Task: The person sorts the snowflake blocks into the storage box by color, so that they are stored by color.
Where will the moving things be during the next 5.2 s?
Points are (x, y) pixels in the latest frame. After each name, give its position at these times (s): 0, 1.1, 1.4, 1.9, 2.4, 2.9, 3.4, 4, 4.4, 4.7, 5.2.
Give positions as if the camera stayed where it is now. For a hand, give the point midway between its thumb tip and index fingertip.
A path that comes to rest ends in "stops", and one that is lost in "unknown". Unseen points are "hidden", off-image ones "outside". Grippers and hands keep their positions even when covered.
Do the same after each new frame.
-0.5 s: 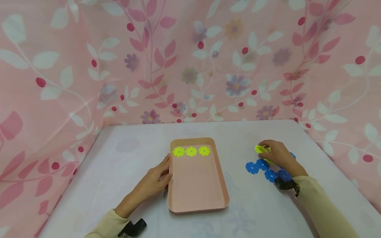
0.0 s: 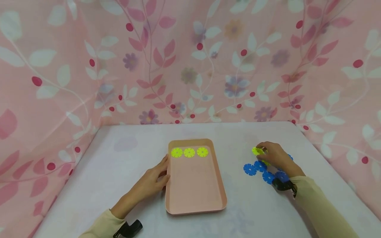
yellow snowflake block: (258, 151) (257, 152) (256, 151) (252, 148) (250, 148) (249, 147) (245, 145) (242, 143) (239, 143) (234, 143) (227, 143)
right hand: (257, 153) (256, 154) (255, 153) (251, 150) (248, 150) (247, 149) (244, 148) (241, 146) (237, 146) (232, 146) (224, 146)

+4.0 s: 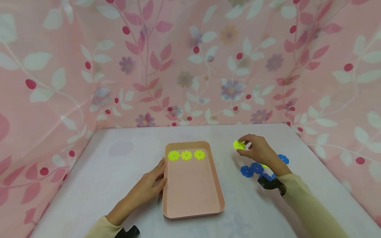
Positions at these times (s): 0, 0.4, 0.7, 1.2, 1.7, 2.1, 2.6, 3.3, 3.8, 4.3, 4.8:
yellow snowflake block: (239, 145) (236, 145) (231, 145) (224, 145) (216, 147) (213, 148) (208, 147) (201, 147) (195, 149) (190, 148) (184, 151)
right hand: (237, 148) (234, 148) (229, 148) (221, 148) (215, 150) (211, 151) (207, 151) (199, 151) (193, 153) (188, 151) (181, 153)

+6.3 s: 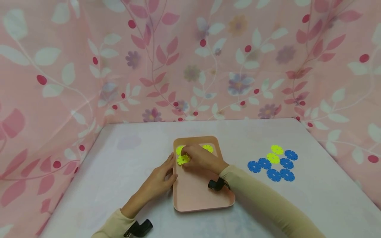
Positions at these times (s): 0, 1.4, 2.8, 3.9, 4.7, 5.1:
yellow snowflake block: (277, 150) hidden (277, 148) (279, 148) (272, 143) (269, 141)
right hand: (181, 162) (237, 137) (274, 149) (278, 150) (271, 144) (268, 144)

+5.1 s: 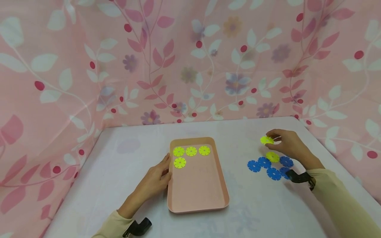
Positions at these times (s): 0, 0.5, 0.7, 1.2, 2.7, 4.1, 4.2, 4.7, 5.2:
yellow snowflake block: (267, 140) (262, 138) (260, 138) (255, 138) (237, 137) (219, 140) (218, 140) (210, 144) (203, 149)
right hand: (266, 143) (262, 141) (260, 141) (255, 140) (236, 138) (219, 141) (218, 142) (209, 146) (200, 150)

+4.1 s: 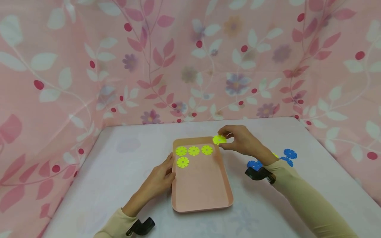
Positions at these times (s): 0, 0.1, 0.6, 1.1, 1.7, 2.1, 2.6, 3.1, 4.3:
yellow snowflake block: (219, 140) (218, 140) (209, 144) (202, 149) (197, 153) (197, 156) (197, 159) stops
right hand: (219, 142) (217, 142) (208, 147) (200, 150) (195, 155) (196, 158) (195, 162) (195, 162) (219, 146)

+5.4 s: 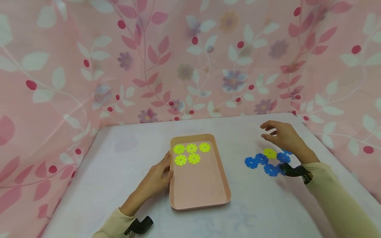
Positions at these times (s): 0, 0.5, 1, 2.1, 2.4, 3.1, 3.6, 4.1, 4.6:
yellow snowflake block: (270, 153) (270, 153) (269, 153) (270, 149) (269, 147) (264, 142) (257, 139) (247, 139) (239, 141)
right hand: (261, 134) (265, 146) (269, 153) (269, 150) (269, 149) (264, 145) (256, 142) (247, 142) (239, 144)

